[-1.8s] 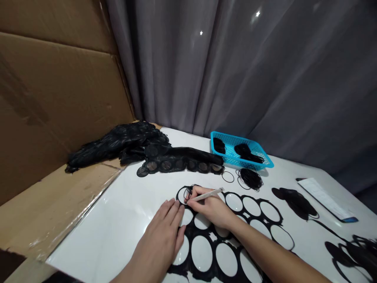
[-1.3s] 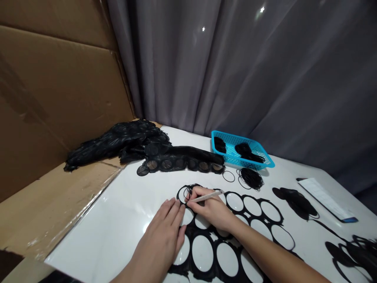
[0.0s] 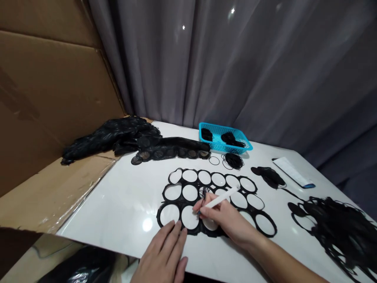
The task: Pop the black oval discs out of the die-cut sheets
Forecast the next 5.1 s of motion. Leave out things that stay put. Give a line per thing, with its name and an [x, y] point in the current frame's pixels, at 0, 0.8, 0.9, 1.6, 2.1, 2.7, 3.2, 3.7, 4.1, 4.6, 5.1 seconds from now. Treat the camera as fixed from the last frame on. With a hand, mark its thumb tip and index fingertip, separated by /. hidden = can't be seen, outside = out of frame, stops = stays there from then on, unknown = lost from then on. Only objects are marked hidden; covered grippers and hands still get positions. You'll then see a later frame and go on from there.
white pen-shaped tool: [219, 199] [210, 237] [220, 174] [193, 217] [193, 254] [242, 174] [244, 177] [218, 189] [208, 196] [255, 162] [249, 180]
black die-cut sheet with empty holes: [211, 202] [212, 204] [210, 203] [214, 205] [213, 205] [211, 202] [210, 200] [212, 201] [211, 199] [214, 200] [219, 192]
bunch of thin black rings: [204, 193] [192, 211] [215, 165] [178, 209] [171, 218] [219, 180] [222, 180] [204, 181] [195, 187] [236, 159] [227, 188]
left hand: [185, 255]/[188, 232] [187, 258]/[190, 235] [188, 257]/[191, 235] [171, 267]/[176, 243] [170, 270]/[175, 245] [174, 235]/[180, 216] [189, 227]/[190, 201] [188, 225]/[190, 204] [185, 224]/[190, 205] [186, 221]/[190, 204] [225, 196]/[232, 175]
right hand: [200, 208]/[208, 211] [201, 212]/[198, 218] [214, 174]/[216, 181] [174, 229]/[178, 234] [173, 240]/[172, 247] [222, 174]/[222, 176] [231, 174]/[233, 174] [198, 193]/[203, 197] [192, 201]/[194, 206] [233, 157]/[238, 165] [238, 186]/[238, 190]

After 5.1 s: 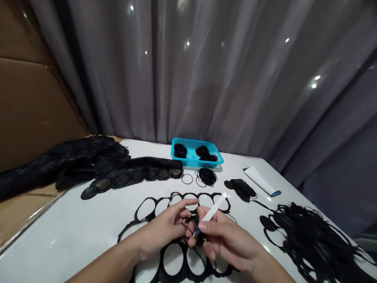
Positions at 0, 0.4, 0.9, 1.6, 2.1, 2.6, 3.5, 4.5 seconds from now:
white pen-shaped tool: [213, 211] [220, 212] [228, 216] [225, 204] [221, 203] [219, 204] [238, 189] [236, 195]
bunch of thin black rings: [193, 223] [191, 217] [192, 217] [192, 215] [190, 215] [191, 215] [186, 146] [206, 146]
left hand: [192, 234]/[201, 202] [185, 206]/[186, 196] [180, 208]/[183, 197] [181, 205]/[181, 193] [180, 204]/[180, 194] [181, 211]/[183, 194] [191, 158]/[193, 150] [211, 144]/[208, 142]
right hand: [200, 224]/[205, 224] [204, 231]/[210, 228] [210, 238]/[216, 238] [215, 209]/[215, 211] [209, 205]/[209, 205] [208, 205]/[209, 207] [219, 184]/[219, 192] [220, 185]/[213, 186]

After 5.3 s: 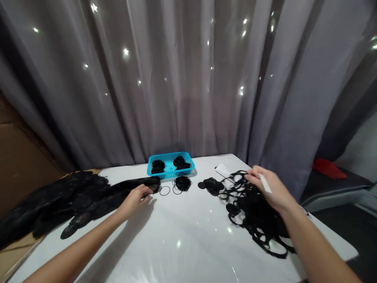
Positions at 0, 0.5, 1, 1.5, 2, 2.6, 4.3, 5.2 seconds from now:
white pen-shaped tool: [265, 183] [282, 208] [208, 189] [206, 186] [210, 176] [157, 217] [233, 179] [266, 251]
black die-cut sheet with empty holes: [244, 197] [257, 211] hidden hidden hidden hidden hidden hidden
black die-cut sheet with oval discs: [112, 200] [112, 200] [112, 200] [115, 188] [108, 196] [108, 205] [154, 184] [173, 260]
single thin black ring: [165, 190] [164, 187] [179, 186] hidden hidden hidden hidden hidden
pile of black oval discs: [212, 186] [212, 186] [206, 185] [208, 182] [209, 179] [215, 177] stops
left hand: [151, 195]/[153, 196] [169, 187]/[168, 181] [184, 182]/[182, 177] [131, 195]/[133, 196] [121, 205]/[126, 204] [109, 232]/[116, 217] [112, 202]/[117, 203] [121, 270]/[133, 266]
right hand: [244, 177]/[258, 180] [275, 195]/[284, 202] [205, 186]/[208, 183] [206, 178]/[205, 181] [212, 171]/[210, 173] [153, 204]/[148, 206] [209, 176]/[225, 176] [245, 229]/[245, 240]

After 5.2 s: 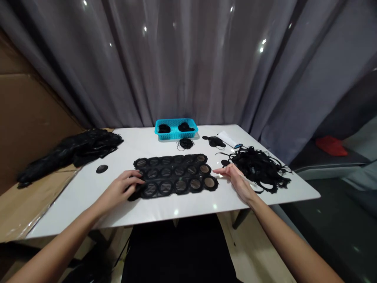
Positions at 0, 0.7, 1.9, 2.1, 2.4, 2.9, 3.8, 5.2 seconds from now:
white pen-shaped tool: [242, 179] [217, 160] [210, 148] [210, 147] [210, 147] [210, 147] [227, 169] [210, 175]
black die-cut sheet with oval discs: [173, 175] [162, 175] [165, 169] [164, 170] [164, 170] [165, 169] [163, 173] [162, 176]
left hand: [136, 183]/[144, 184] [200, 193]/[207, 178] [200, 175]/[203, 162] [199, 177]/[202, 164] [199, 177]/[203, 163] [199, 176]/[203, 163] [200, 199]/[210, 183] [186, 207]/[196, 188]
right hand: [230, 166]/[228, 175] [205, 165]/[207, 166] [201, 153]/[202, 154] [201, 154]/[202, 155] [200, 154]/[202, 155] [200, 154]/[202, 154] [213, 172]/[216, 175] [198, 178]/[198, 181]

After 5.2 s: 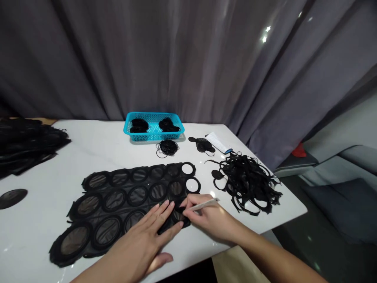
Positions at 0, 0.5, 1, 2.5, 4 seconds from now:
white pen-shaped tool: [202, 205] [198, 207] [213, 176] [189, 158] [198, 147]
left hand: [167, 254]/[182, 225] [169, 255]/[184, 226] [169, 262]/[185, 226] [169, 204]/[173, 185] [166, 203]/[172, 184]
right hand: [185, 212]/[186, 216] [184, 217]/[188, 220] [199, 176]/[199, 182] [180, 159]/[183, 163] [188, 148]/[191, 153]

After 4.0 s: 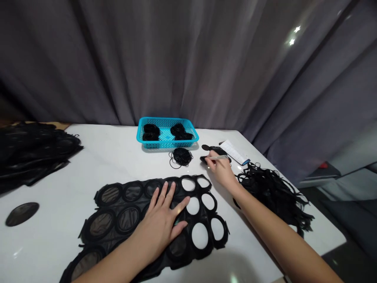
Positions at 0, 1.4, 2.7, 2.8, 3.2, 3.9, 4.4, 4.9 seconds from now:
white pen-shaped tool: [218, 158] [195, 166] [182, 240] [199, 194] [199, 240] [197, 241] [197, 273] [169, 253]
left hand: [182, 219]/[189, 198] [169, 226]/[173, 200] [162, 256]/[174, 228] [162, 255]/[175, 228] outside/[180, 263] outside/[182, 269] outside/[182, 272] outside
right hand: [207, 158]/[210, 164] [185, 166]/[187, 172] [177, 213]/[173, 218] [189, 187]/[187, 193] [182, 243]/[179, 249] [179, 259]/[185, 268] [188, 242]/[182, 246] [151, 261]/[149, 272]

